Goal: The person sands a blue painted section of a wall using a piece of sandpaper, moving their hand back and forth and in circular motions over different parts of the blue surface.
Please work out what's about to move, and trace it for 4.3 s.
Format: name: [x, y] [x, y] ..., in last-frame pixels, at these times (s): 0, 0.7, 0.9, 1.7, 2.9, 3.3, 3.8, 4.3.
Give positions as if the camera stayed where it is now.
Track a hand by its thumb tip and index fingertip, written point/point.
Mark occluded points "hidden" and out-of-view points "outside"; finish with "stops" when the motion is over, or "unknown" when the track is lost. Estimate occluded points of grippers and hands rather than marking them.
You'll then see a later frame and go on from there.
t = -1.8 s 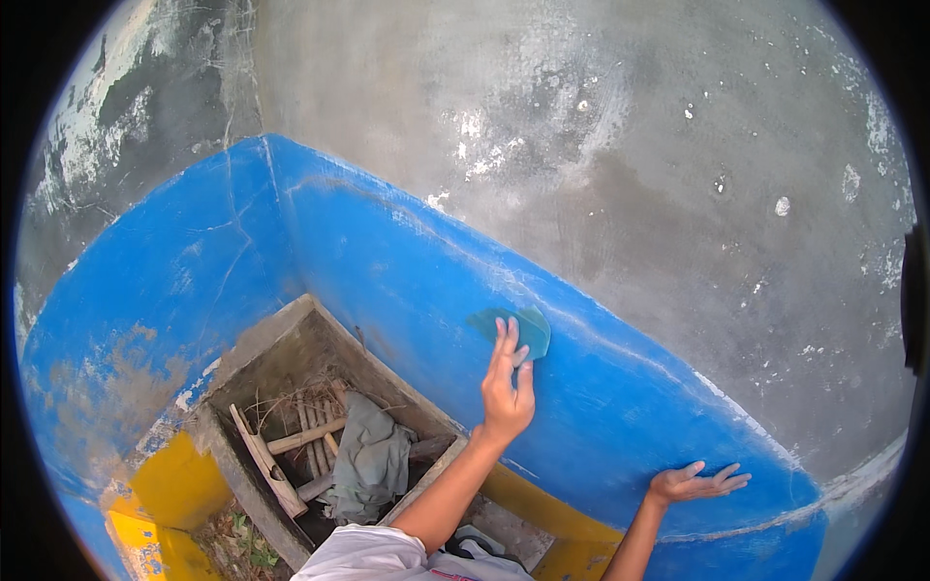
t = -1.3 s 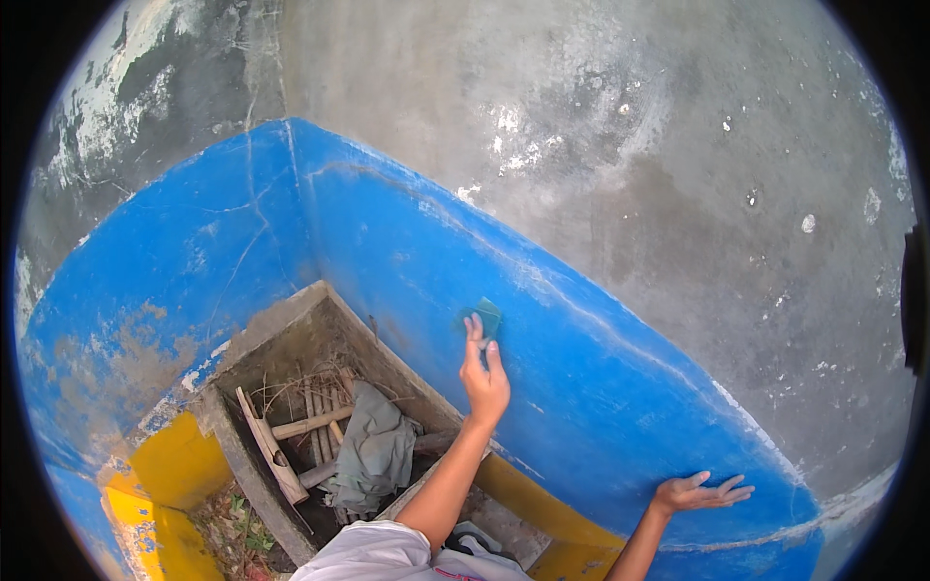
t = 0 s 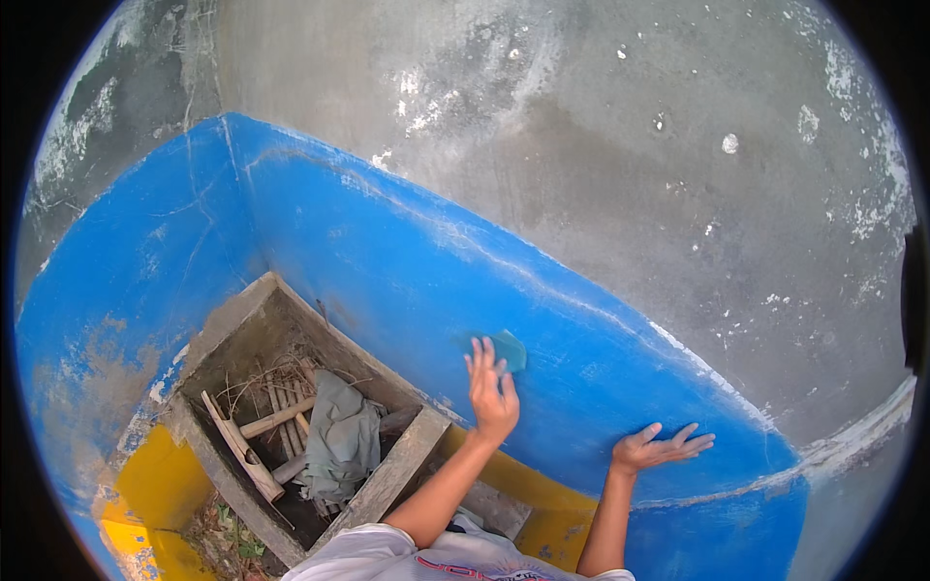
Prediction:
teal sandpaper sheet: [500, 350] [611, 400] [558, 362] [619, 406] [644, 455] [647, 426] [590, 404] [543, 345]
left hand: [514, 365]/[512, 351] [595, 414]/[605, 409] [573, 386]/[582, 378] [618, 420]/[622, 413] [630, 463]/[639, 464] [628, 437]/[642, 435] [589, 411]/[601, 406] [576, 369]/[578, 359]
right hand: [660, 422]/[698, 422] [637, 427]/[671, 419] [654, 439]/[686, 430] [681, 463]/[707, 451] [665, 478]/[691, 470] [694, 473]/[725, 462] [688, 431]/[725, 417] [679, 422]/[718, 413]

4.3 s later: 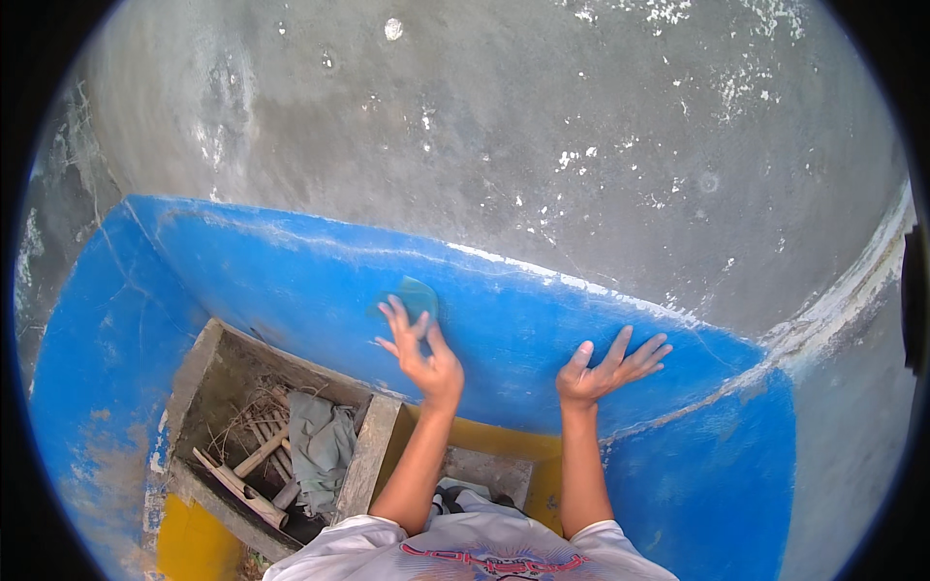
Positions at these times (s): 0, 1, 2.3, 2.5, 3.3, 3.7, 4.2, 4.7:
teal sandpaper sheet: [408, 302] [418, 265] [372, 239] [292, 271] [287, 277] [268, 267] [232, 270] [194, 231]
left hand: [453, 316]/[448, 306] [428, 302]/[424, 284] [385, 278]/[359, 245] [309, 285]/[285, 270] [290, 284]/[278, 273] [277, 270]/[272, 264] [244, 271]/[251, 278] [210, 241]/[215, 246]

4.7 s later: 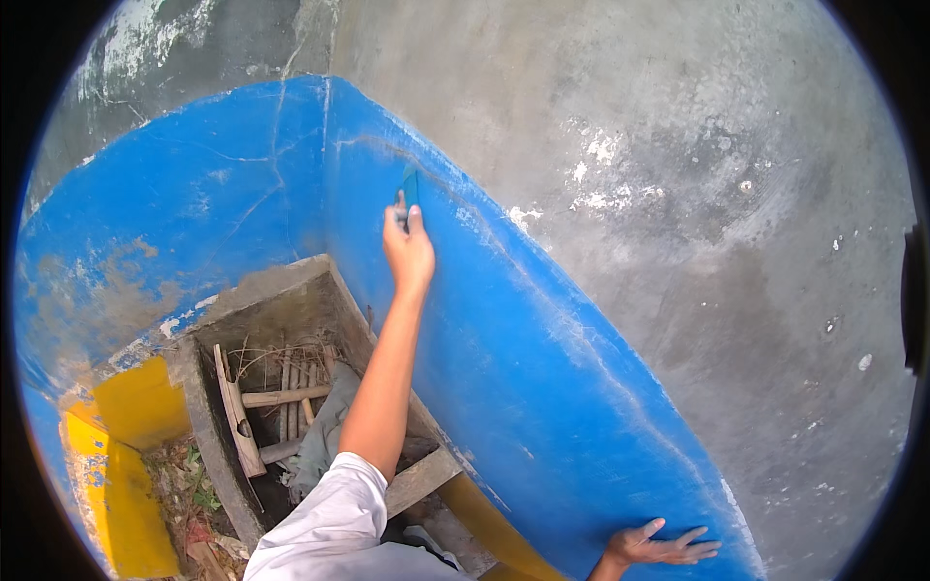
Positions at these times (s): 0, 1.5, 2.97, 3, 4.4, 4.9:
teal sandpaper sheet: [408, 190] [479, 293] [662, 425] [656, 459] [625, 549] [662, 563]
left hand: [419, 217]/[421, 227] [488, 303]/[485, 307] [640, 455]/[642, 447] [633, 479]/[637, 472] [612, 552]/[624, 553] [643, 574]/[653, 574]
right hand: [664, 519]/[709, 526] [659, 514]/[699, 520] [683, 541]/[719, 538] [681, 540]/[718, 538] outside/[707, 579] outside

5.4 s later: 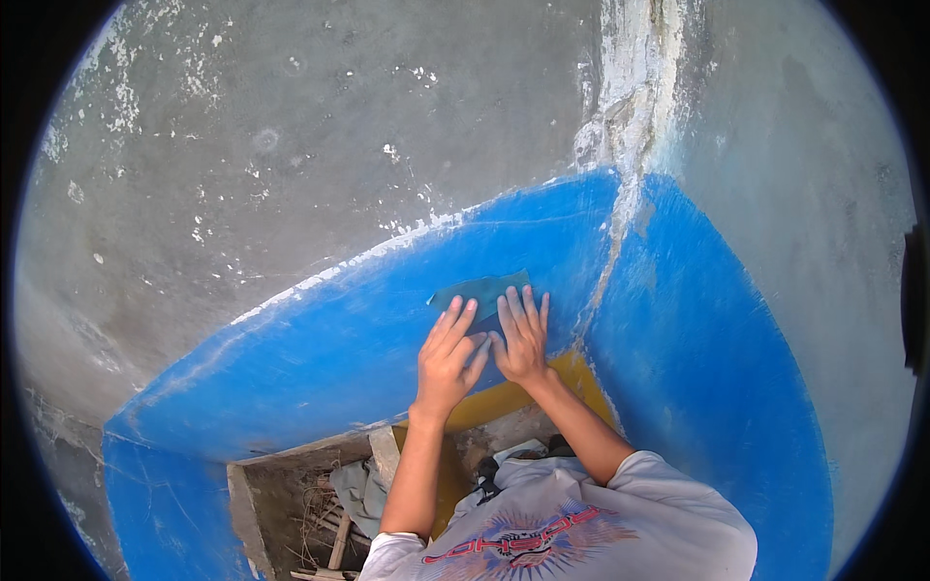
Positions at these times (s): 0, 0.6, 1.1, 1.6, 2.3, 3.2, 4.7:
teal sandpaper sheet: [484, 296] [507, 252] [495, 304] [565, 261] [506, 298] [571, 252] [520, 275]
left hand: [482, 345]/[477, 341] [323, 344]/[289, 338] [328, 350]/[297, 340] [331, 352]/[300, 341] [333, 352]/[293, 342] [348, 357]/[273, 365] [347, 360]/[272, 367]
right hand: [491, 332]/[503, 296] [473, 277]/[523, 240] [481, 307]/[521, 278] [546, 257]/[578, 237] [502, 298]/[536, 270] [554, 262]/[588, 233] [522, 282]/[548, 245]

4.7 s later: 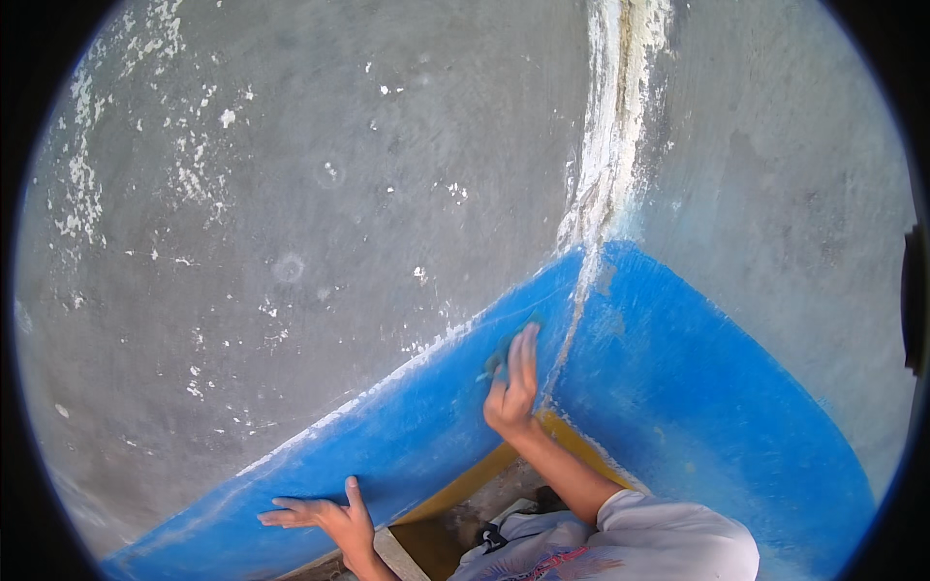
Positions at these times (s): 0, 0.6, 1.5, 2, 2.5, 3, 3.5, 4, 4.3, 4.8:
teal sandpaper sheet: [504, 357] [543, 295] [415, 403] [416, 416] [512, 358] [540, 316] [471, 350] [489, 374] [510, 359] [555, 345]
right hand: [507, 363]/[525, 324] [518, 335]/[541, 290] [435, 405]/[444, 356] [436, 409]/[439, 370] [492, 373]/[516, 338] [519, 346]/[539, 311] [482, 377]/[496, 334] [488, 387]/[484, 351] [514, 376]/[519, 338] [563, 358]/[548, 354]

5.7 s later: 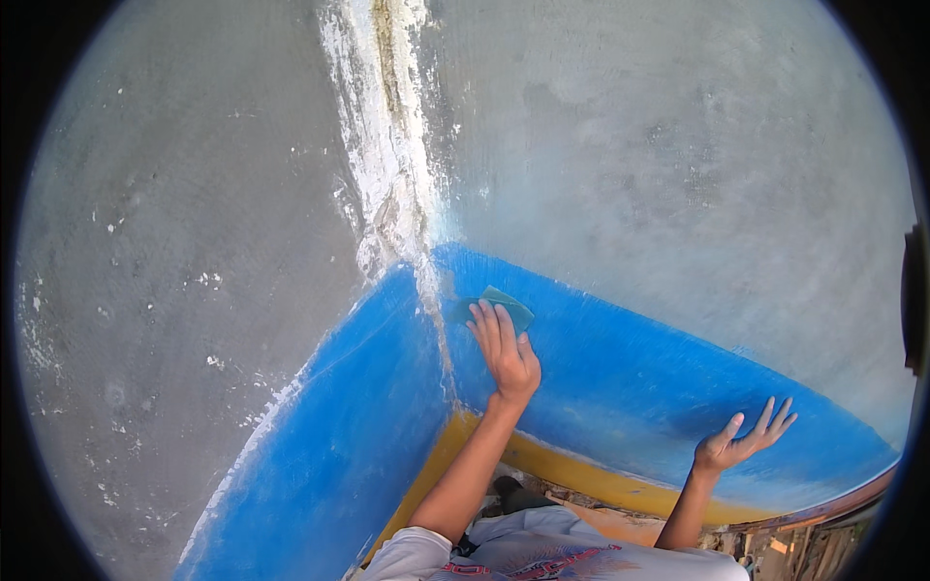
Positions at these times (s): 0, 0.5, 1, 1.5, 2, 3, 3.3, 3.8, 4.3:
teal sandpaper sheet: [497, 309] [475, 272] [560, 297] [547, 337] [514, 331] [497, 275] [485, 313] [499, 256] [547, 314]
left hand: [520, 324]/[495, 295] [521, 301]/[502, 269] [562, 324]/[550, 292] [555, 350]/[541, 321] [534, 343]/[521, 314] [529, 308]/[500, 281] [506, 315]/[481, 292] [534, 296]/[502, 265] [554, 337]/[542, 303]

